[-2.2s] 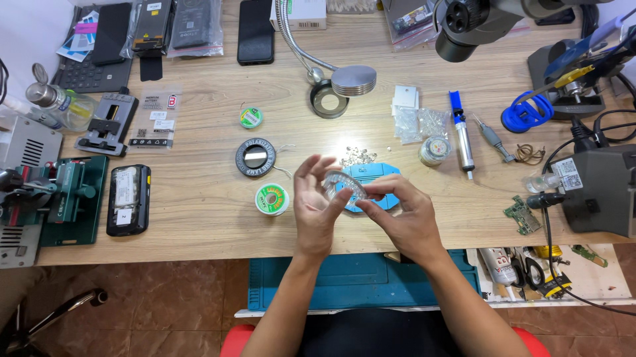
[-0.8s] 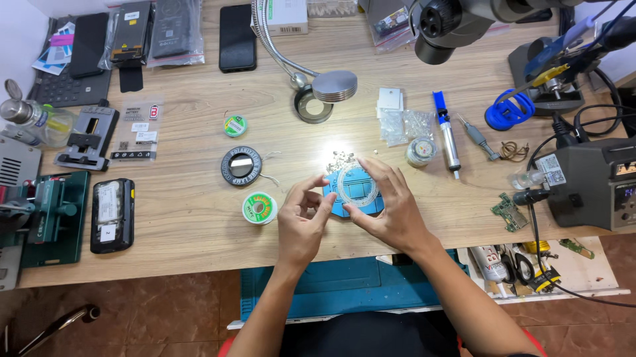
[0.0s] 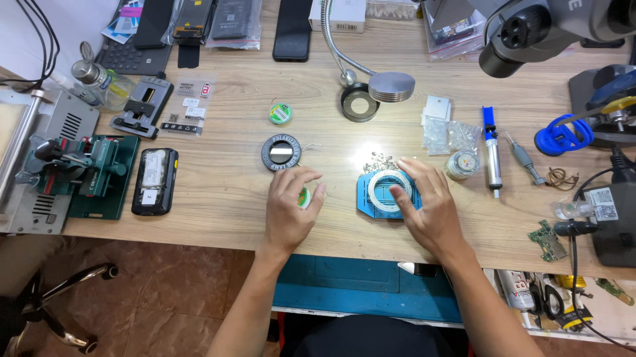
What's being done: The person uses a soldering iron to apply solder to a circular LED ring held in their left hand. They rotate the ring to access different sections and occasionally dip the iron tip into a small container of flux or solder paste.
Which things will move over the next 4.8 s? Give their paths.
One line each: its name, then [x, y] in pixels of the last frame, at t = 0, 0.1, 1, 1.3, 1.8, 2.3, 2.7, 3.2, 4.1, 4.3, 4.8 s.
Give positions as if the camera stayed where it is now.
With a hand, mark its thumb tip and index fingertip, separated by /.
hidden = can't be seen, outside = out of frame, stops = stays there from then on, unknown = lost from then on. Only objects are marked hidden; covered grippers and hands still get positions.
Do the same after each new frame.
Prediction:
solder wire spool with green label: [301, 197] [314, 199] [326, 190] [317, 193] [340, 204] [338, 205] [316, 222] [338, 205] [339, 195] [338, 198] [356, 195]
soldering iron with green grip: hidden hidden hidden hidden hidden hidden outside outside outside outside [474, 209]
left hand: [323, 186]/[321, 177] [333, 190]/[329, 183] [351, 211]/[341, 186] [333, 186]/[334, 186] [371, 202]/[368, 191] [357, 195]/[358, 195] [337, 212]/[335, 209] [356, 198]/[356, 192] [357, 190]/[357, 185] [359, 193]/[359, 189] [379, 189]/[378, 186]
right hand: [390, 188]/[397, 162] [397, 162]/[396, 143] [391, 153]/[389, 151] [373, 197]/[376, 168] [374, 192]/[374, 193] [397, 201]/[412, 172] [388, 220]/[388, 210] [613, 222]/[622, 211] outside outside [453, 205]/[473, 200]

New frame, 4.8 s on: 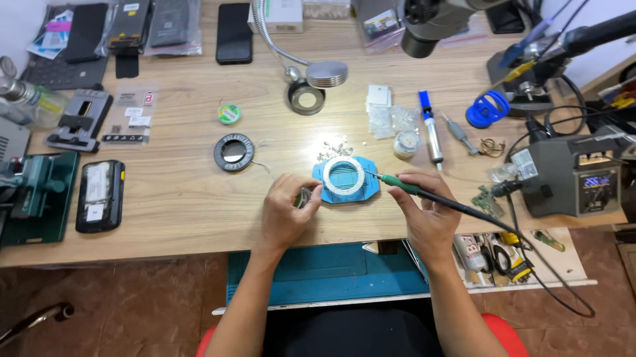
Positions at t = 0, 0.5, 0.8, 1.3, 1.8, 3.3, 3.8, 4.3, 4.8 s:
white circular LED ring board: [344, 176] [334, 181] [330, 180] [332, 185] stops
solder wire spool with green label: [301, 198] [292, 204] [289, 205] [292, 214] [299, 219] hidden hidden hidden hidden
soldering iron with green grip: [407, 186] [354, 175] [354, 176] [358, 177] [367, 197] [364, 200] [361, 204] stops
left hand: [322, 188]/[320, 185] [308, 191]/[307, 190] [305, 191]/[304, 189] [310, 200]/[308, 196] [310, 205]/[309, 204] stops
right hand: [388, 187]/[404, 178] [332, 200]/[335, 165] [329, 205]/[333, 166] [329, 212]/[339, 170] [356, 194]/[353, 191] [350, 197]/[350, 196] [349, 202]/[348, 201] stops

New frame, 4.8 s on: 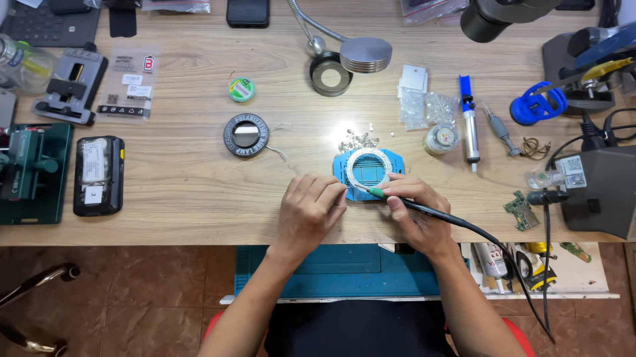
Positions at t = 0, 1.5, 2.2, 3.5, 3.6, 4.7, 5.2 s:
soldering iron with green grip: [397, 199] [398, 195] [396, 193] [401, 196] [401, 198] [397, 180] [415, 180]
left hand: [342, 189]/[345, 188] [330, 182]/[336, 178] [336, 186]/[343, 182] [344, 191]/[344, 190] [344, 190]/[344, 189] [361, 194]/[356, 167] [359, 191]/[355, 165]
right hand: [387, 197]/[382, 192] [390, 191]/[386, 188] [386, 188]/[386, 184] [396, 190]/[391, 190] [393, 191]/[390, 191] [362, 202]/[382, 170] [398, 190]/[407, 157]

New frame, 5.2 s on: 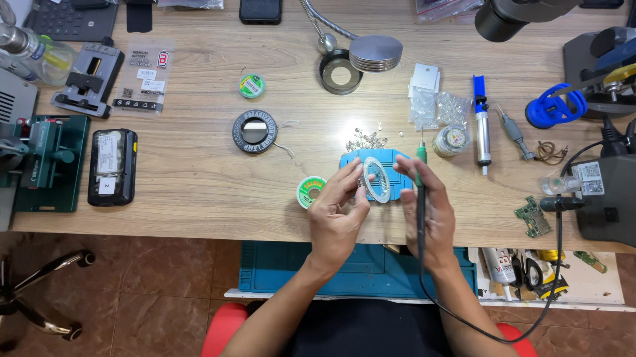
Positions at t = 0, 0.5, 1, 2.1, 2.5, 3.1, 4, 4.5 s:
soldering iron with green grip: [420, 180] [413, 216] [409, 216] [410, 213] [411, 212] [412, 212] [411, 213] [421, 212]
left hand: [363, 190]/[361, 164] [365, 189]/[361, 176] [357, 190]/[353, 178] [357, 187]/[351, 163] [359, 188]/[351, 163] [362, 187]/[358, 165] [360, 185]/[355, 162] [359, 186]/[359, 170]
right hand: [403, 191]/[413, 157] [411, 213]/[416, 212] [407, 211]/[411, 210] [406, 210]/[410, 209] [409, 208]/[413, 209] [407, 209]/[411, 210] [407, 210]/[412, 211] [419, 208]/[421, 209]

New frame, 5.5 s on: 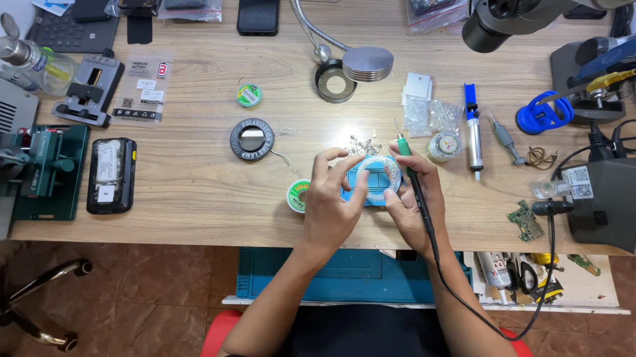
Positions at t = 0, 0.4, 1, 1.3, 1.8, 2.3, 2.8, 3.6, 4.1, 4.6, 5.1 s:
white circular LED ring board: [378, 178] [367, 189] [376, 181] [374, 182] [381, 182] [381, 175] [379, 175] [379, 176] [369, 180] [362, 184] [364, 182]
soldering iron with green grip: [411, 172] [408, 179] [407, 179] [402, 180] [406, 182] [411, 219] [407, 219] [410, 215] [402, 218] stops
left hand: [369, 177]/[364, 155] [376, 212]/[369, 154] [368, 198]/[365, 184] [365, 196]/[363, 188] [366, 194]/[363, 179] [357, 186]/[356, 170] [356, 188]/[355, 169] [356, 190]/[355, 170] [353, 194]/[350, 164] [348, 199]/[346, 172] [349, 195]/[346, 169]
right hand: [381, 190]/[400, 162] [376, 199]/[396, 170] [372, 198]/[394, 167] [372, 199]/[389, 170] [377, 202]/[392, 171] [396, 220]/[404, 208] [387, 217]/[396, 206] [394, 216]/[401, 206] [385, 219]/[392, 210] [392, 212]/[394, 206] [388, 214]/[391, 205]

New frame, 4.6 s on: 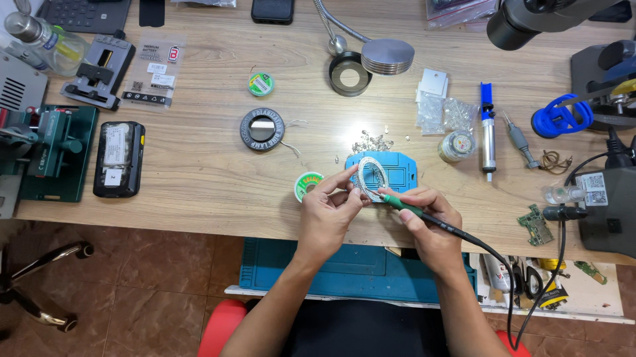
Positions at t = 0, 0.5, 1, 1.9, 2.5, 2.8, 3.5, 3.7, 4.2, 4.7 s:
white circular LED ring board: [373, 179] [375, 177] [380, 176] [382, 181] [395, 175] [393, 172] [380, 177] [382, 180] [388, 172] [384, 174]
soldering iron with green grip: [411, 209] [412, 211] [410, 216] [409, 178] [430, 174] [426, 173] [409, 175] [409, 177] [421, 217] [412, 217]
left hand: [359, 193]/[357, 166] [359, 190]/[358, 163] [363, 186]/[364, 162] [369, 191]/[369, 162] [367, 166]/[365, 163] [367, 166]/[375, 153] [370, 184]/[369, 175] [372, 186]/[369, 169] [365, 185]/[362, 172] [364, 186]/[363, 166]
right hand: [402, 209]/[405, 203] [398, 211]/[402, 202] [396, 218]/[402, 213] [370, 201]/[393, 170] [372, 192]/[415, 164] [376, 188]/[416, 163] [367, 199]/[389, 167] [369, 203]/[390, 169] [413, 217]/[416, 208] [401, 216]/[407, 210]

